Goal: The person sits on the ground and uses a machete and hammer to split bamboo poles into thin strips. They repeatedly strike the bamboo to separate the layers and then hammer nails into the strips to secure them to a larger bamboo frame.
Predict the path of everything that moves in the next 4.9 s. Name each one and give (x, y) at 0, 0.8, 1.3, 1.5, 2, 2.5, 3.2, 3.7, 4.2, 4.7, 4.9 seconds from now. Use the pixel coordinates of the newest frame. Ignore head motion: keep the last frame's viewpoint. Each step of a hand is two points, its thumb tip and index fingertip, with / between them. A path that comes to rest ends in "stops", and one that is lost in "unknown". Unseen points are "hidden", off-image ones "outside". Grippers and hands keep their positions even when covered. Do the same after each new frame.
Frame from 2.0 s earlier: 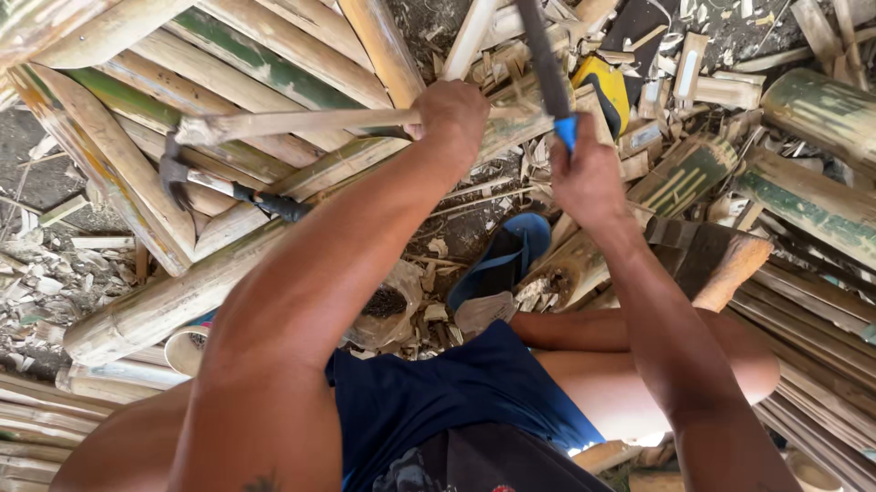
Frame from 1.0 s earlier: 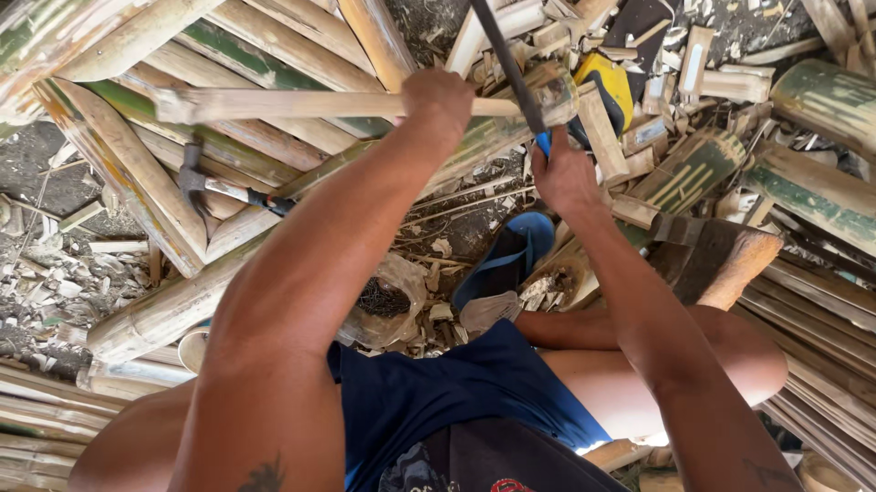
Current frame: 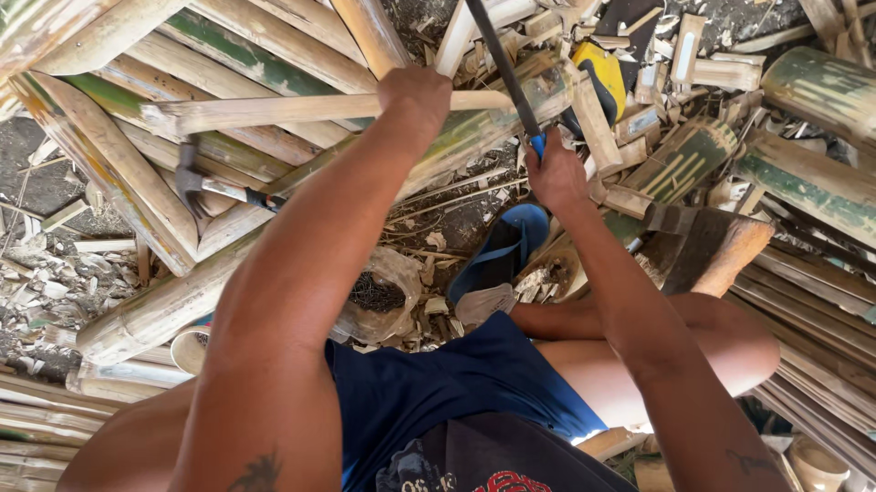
machete with blue handle: (506, 74) (522, 101) (437, 80) (424, 88) (464, 69) (542, 83) (523, 80) (436, 97) (425, 101) (430, 105) (436, 103)
flat pale bamboo strip with tapered end: (335, 107) (403, 149) (358, 88) (355, 88) (371, 97) (392, 163) (376, 154) (374, 78) (367, 82) stops
left hand: (424, 118)/(420, 108) (399, 147)/(386, 116) (331, 43)/(294, 14) (344, 34)/(282, 10) (360, 68)/(321, 24) (440, 131)/(429, 134) (381, 99)/(377, 94) (322, 19)/(314, 13) (358, 116)/(395, 91) (363, 110)/(390, 92) (355, 89)/(339, 44)
right hand: (528, 150)/(545, 137) (505, 164)/(512, 168) (430, 173)/(441, 167) (417, 186)/(432, 172) (454, 174)/(467, 168) (538, 164)/(554, 152) (517, 156)/(534, 146) (432, 188)/(445, 177) (423, 194)/(436, 181) (425, 193)/(439, 179) (429, 198)/(441, 185)

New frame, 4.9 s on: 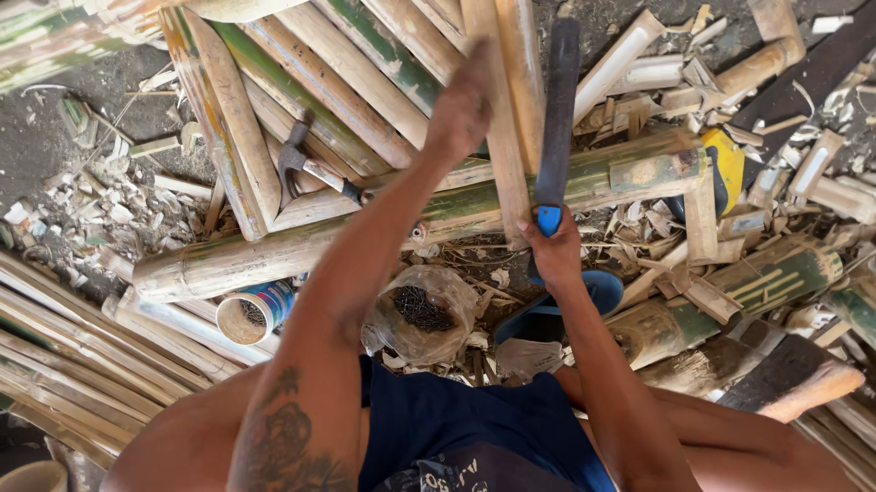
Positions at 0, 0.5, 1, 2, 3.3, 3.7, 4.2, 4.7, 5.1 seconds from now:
machete with blue handle: (557, 137) (673, 144) (634, 132) (665, 128) (659, 130) (612, 114) (558, 112) stops
flat pale bamboo strip with tapered end: (498, 104) (462, 140) (458, 115) (461, 118) (476, 187) (456, 111) (474, 99) (481, 97) (485, 100)
left hand: (485, 103)/(486, 58) (520, 155)/(531, 121) (521, 141)/(534, 113) (518, 149)/(525, 122) (528, 192)/(518, 167) (462, 94)/(437, 72) (483, 74)/(433, 40) (492, 68)/(443, 27) (494, 68)/(447, 25)
right hand: (520, 225)/(534, 216) (638, 222)/(660, 210) (639, 199)/(660, 190) (650, 198)/(672, 188) (618, 198)/(618, 207) (562, 203)/(573, 206) (515, 205)/(531, 200) (511, 197)/(528, 194) (511, 194)/(529, 190)

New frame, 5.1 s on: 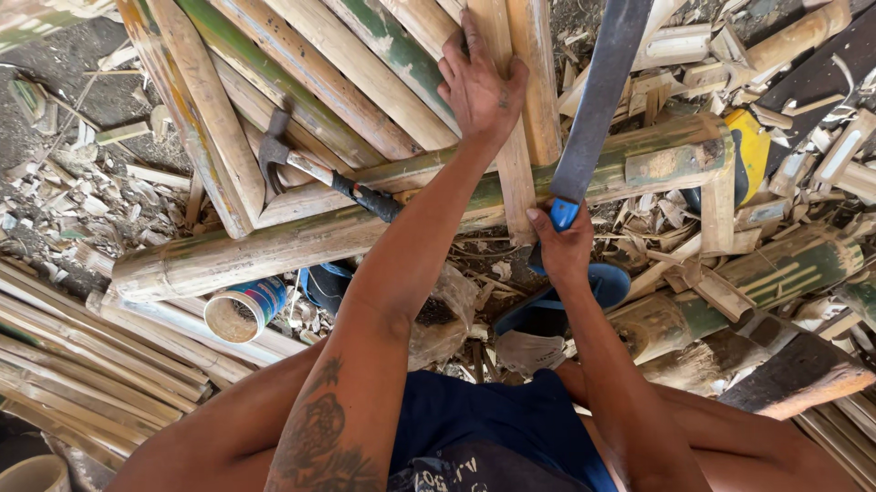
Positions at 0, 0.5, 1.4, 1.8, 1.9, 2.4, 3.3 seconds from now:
machete with blue handle: (593, 112) (598, 115) (605, 118) (768, 159) (751, 162) (653, 138) (759, 128)
flat pale bamboo strip with tapered end: (504, 96) (511, 99) (516, 99) (520, 144) (536, 195) (567, 210) (610, 240)
left hand: (516, 58)/(462, 5) (491, 142)/(526, 114) (499, 180)/(540, 137) (605, 186)/(584, 144) (646, 194)/(603, 169) (654, 207)/(610, 187) (612, 257)/(619, 221)
right hand: (532, 206)/(551, 199) (536, 204)/(555, 196) (541, 212)/(561, 205) (689, 239)/(724, 231) (691, 241)/(721, 225) (651, 231)/(674, 216) (706, 203)/(734, 197)

